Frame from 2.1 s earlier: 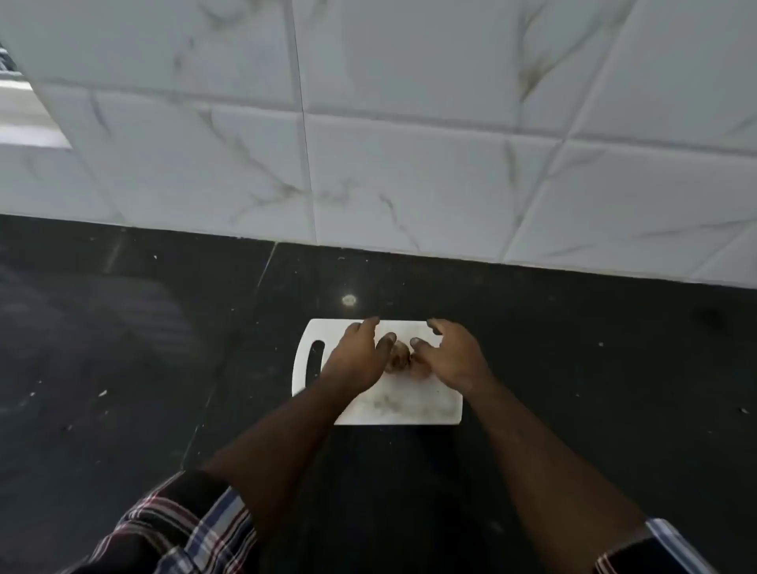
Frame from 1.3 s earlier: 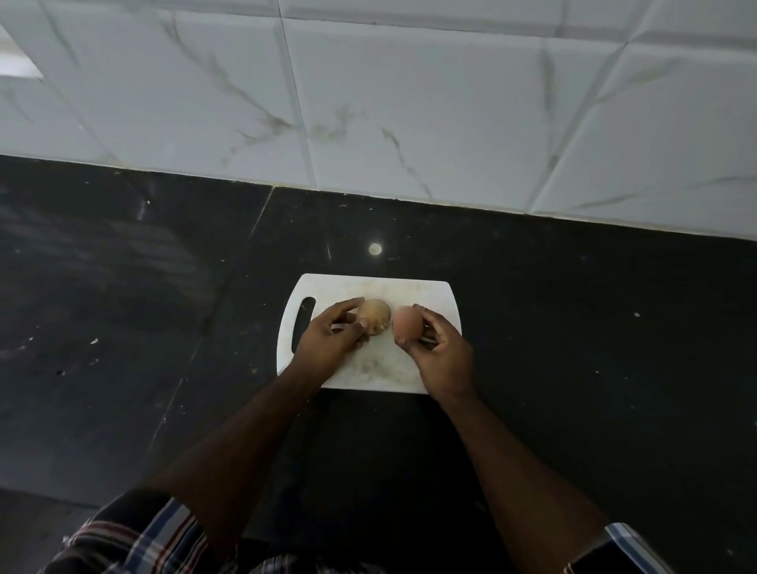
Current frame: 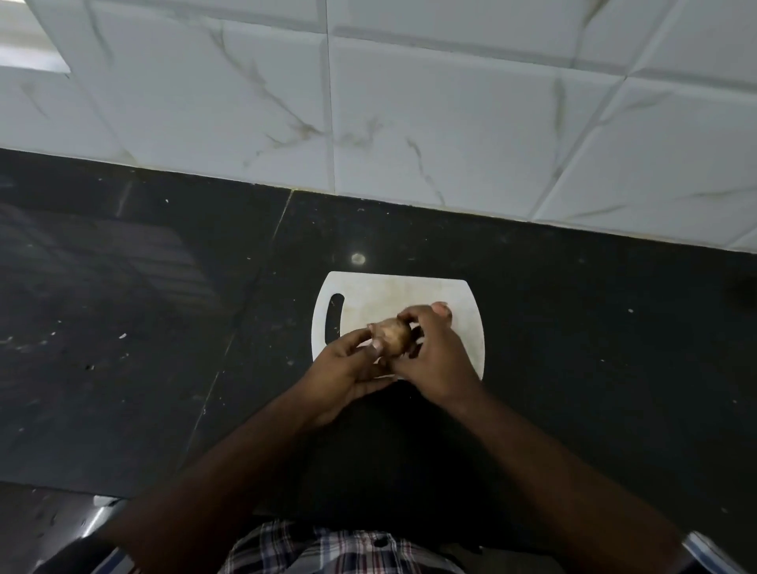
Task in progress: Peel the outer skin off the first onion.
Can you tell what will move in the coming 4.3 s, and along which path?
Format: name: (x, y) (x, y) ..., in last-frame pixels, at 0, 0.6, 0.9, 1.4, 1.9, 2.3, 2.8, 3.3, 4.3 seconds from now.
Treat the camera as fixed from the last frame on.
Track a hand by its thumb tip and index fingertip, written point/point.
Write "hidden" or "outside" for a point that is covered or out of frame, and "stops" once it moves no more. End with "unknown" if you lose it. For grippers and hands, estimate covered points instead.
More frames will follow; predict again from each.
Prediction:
red onion: (392, 337) (396, 384) (397, 390) (402, 391) (403, 397) (401, 396) (402, 397) (401, 400) (391, 397)
left hand: (383, 343)/(390, 331) (390, 382)/(397, 355) (402, 395)/(402, 368) (397, 397)/(401, 369) (398, 403)/(402, 373) (398, 403)/(402, 372) (396, 403)/(402, 374) (396, 409)/(402, 377) (378, 400)/(392, 374)
right hand: (380, 357)/(397, 317) (401, 378)/(402, 364) (401, 374)/(398, 366) (414, 376)/(411, 355) (420, 373)/(422, 356) (423, 374)/(415, 362) (415, 380)/(413, 364) (415, 387)/(412, 382) (415, 386)/(414, 367)

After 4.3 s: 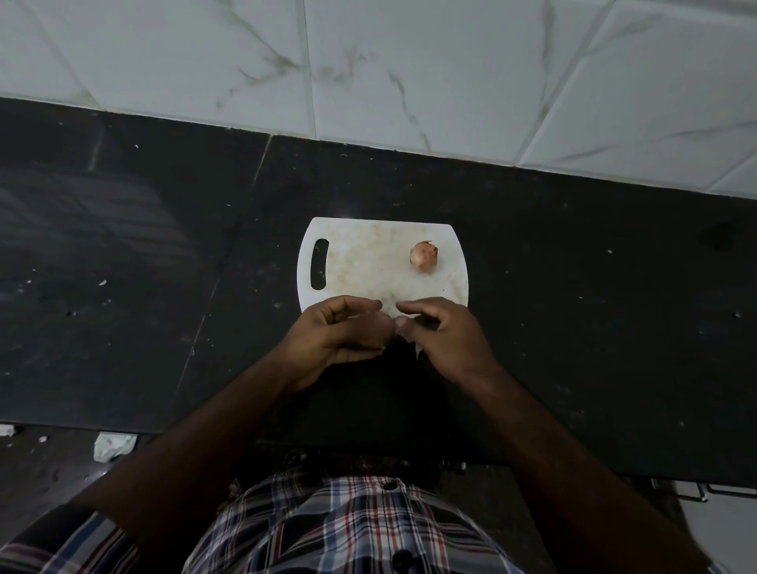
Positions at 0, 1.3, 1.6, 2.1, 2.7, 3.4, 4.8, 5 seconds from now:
red onion: (376, 329) (368, 309) (361, 309) (360, 308) (376, 309) (375, 313) (377, 317) (381, 322)
left hand: (364, 334)/(377, 310) (362, 314)/(366, 286) (355, 316)/(360, 289) (351, 311)/(357, 287) (368, 313)/(377, 288) (371, 312)/(381, 285) (377, 337)/(383, 295) (377, 344)/(385, 301)
right hand: (399, 319)/(398, 302) (405, 307)/(398, 297) (398, 304)/(398, 286) (406, 319)/(397, 302) (381, 291)/(380, 286) (390, 297)/(386, 290) (377, 313)/(380, 291) (397, 301)/(392, 298)

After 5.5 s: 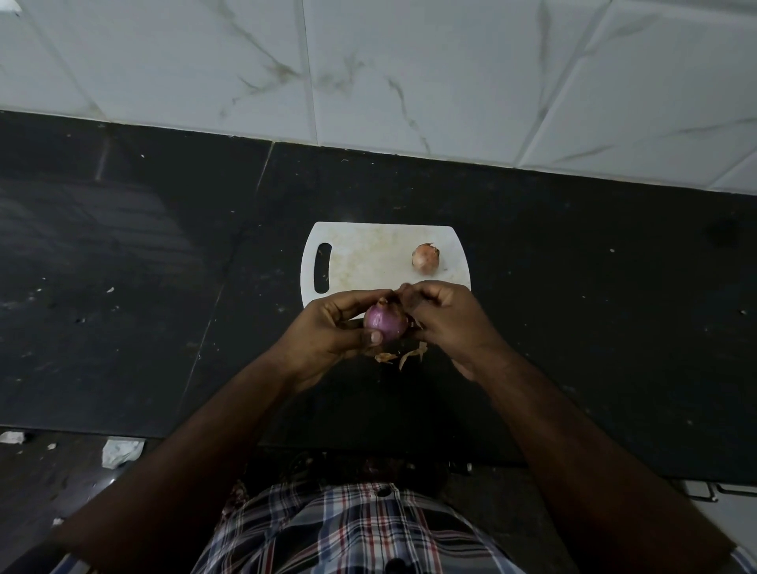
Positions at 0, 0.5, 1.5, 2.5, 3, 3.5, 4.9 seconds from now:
red onion: (386, 322) (382, 319) (387, 320) (393, 300) (387, 301) (389, 307) (396, 321)
left hand: (378, 343)/(389, 299) (374, 342)/(390, 296) (378, 342)/(395, 298) (388, 297)/(396, 281) (376, 273)/(388, 285) (384, 284)/(389, 288) (362, 302)/(371, 310)
right hand: (396, 296)/(388, 297) (385, 311)/(385, 295) (400, 303)/(396, 293) (383, 325)/(387, 281) (376, 327)/(383, 280) (378, 332)/(380, 289) (393, 349)/(400, 300)

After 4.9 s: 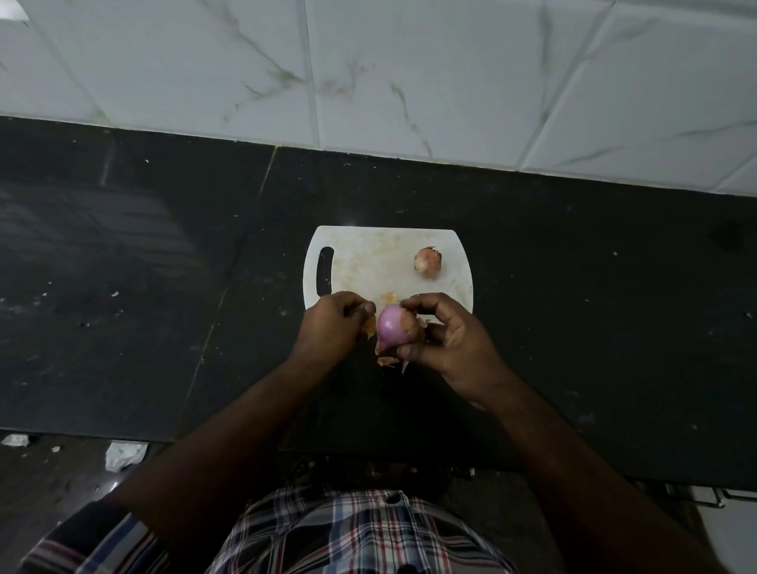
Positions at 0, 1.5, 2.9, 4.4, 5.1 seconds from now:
red onion: (397, 325) (388, 297) (382, 296) stops
left hand: (364, 306)/(373, 314) (385, 320)/(391, 273) (376, 307)/(384, 278) (379, 301)/(392, 281) (377, 306)/(385, 278)
right hand: (395, 353)/(402, 304) (406, 281)/(395, 276) (409, 277)/(397, 281) (427, 287)/(414, 278) (397, 289)/(396, 266)

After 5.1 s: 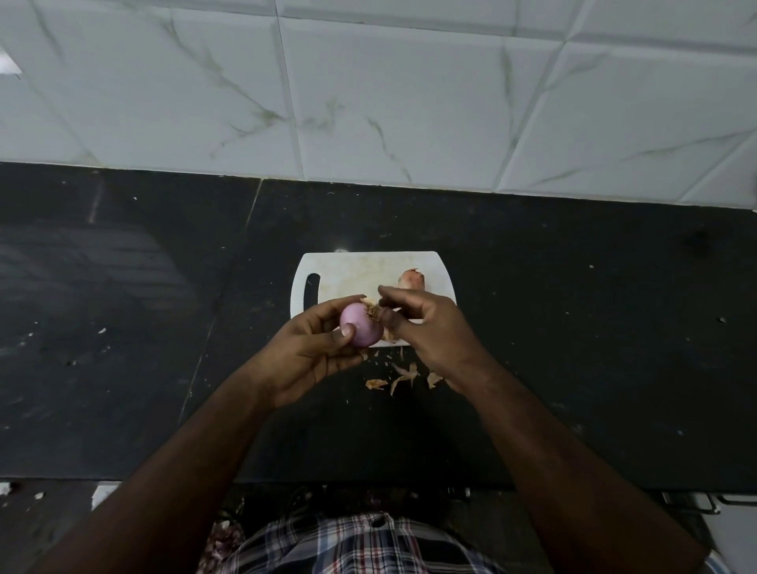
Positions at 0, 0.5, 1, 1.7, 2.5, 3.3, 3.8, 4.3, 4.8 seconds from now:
red onion: (362, 324) (357, 333) (365, 342) (365, 341) (358, 343) (355, 337) (360, 334) (354, 339) (360, 337)
left hand: (359, 331)/(368, 302) (361, 347)/(360, 313) (374, 360)/(371, 321) (376, 355)/(365, 321) (367, 356)/(358, 320) (363, 354)/(357, 314) (371, 352)/(359, 311) (359, 344)/(356, 316) (372, 354)/(361, 311)
right hand: (379, 313)/(378, 290) (381, 316)/(372, 317) (382, 312)/(377, 320) (382, 323)/(380, 323) (369, 336)/(372, 329) (394, 316)/(379, 307) (384, 328)/(375, 323) (385, 339)/(374, 327) (384, 337)/(374, 332)

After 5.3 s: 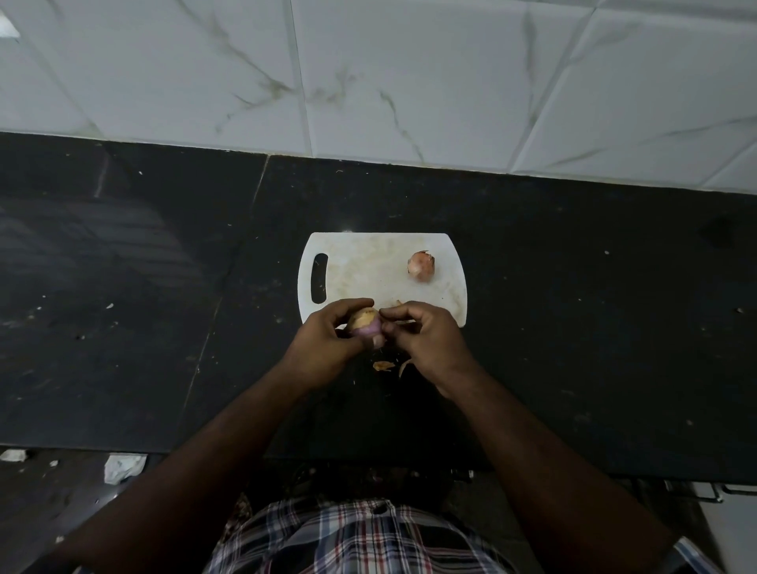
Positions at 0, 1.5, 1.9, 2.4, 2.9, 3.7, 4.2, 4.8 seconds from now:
red onion: (367, 325) (353, 314) (364, 320) (366, 324) (369, 326) (365, 324) stops
left hand: (378, 342)/(372, 302) (363, 341)/(353, 296) (367, 343)/(365, 300) (366, 348)/(371, 303) (365, 352)/(374, 300) (366, 348)/(372, 306) (369, 347)/(365, 299) (366, 344)/(364, 306)
right hand: (384, 328)/(379, 314) (378, 311)/(378, 285) (383, 300)/(375, 295) (374, 296)/(374, 302) (370, 304)/(374, 308) (390, 315)/(385, 305) (385, 314)/(390, 299) (384, 320)/(380, 306)

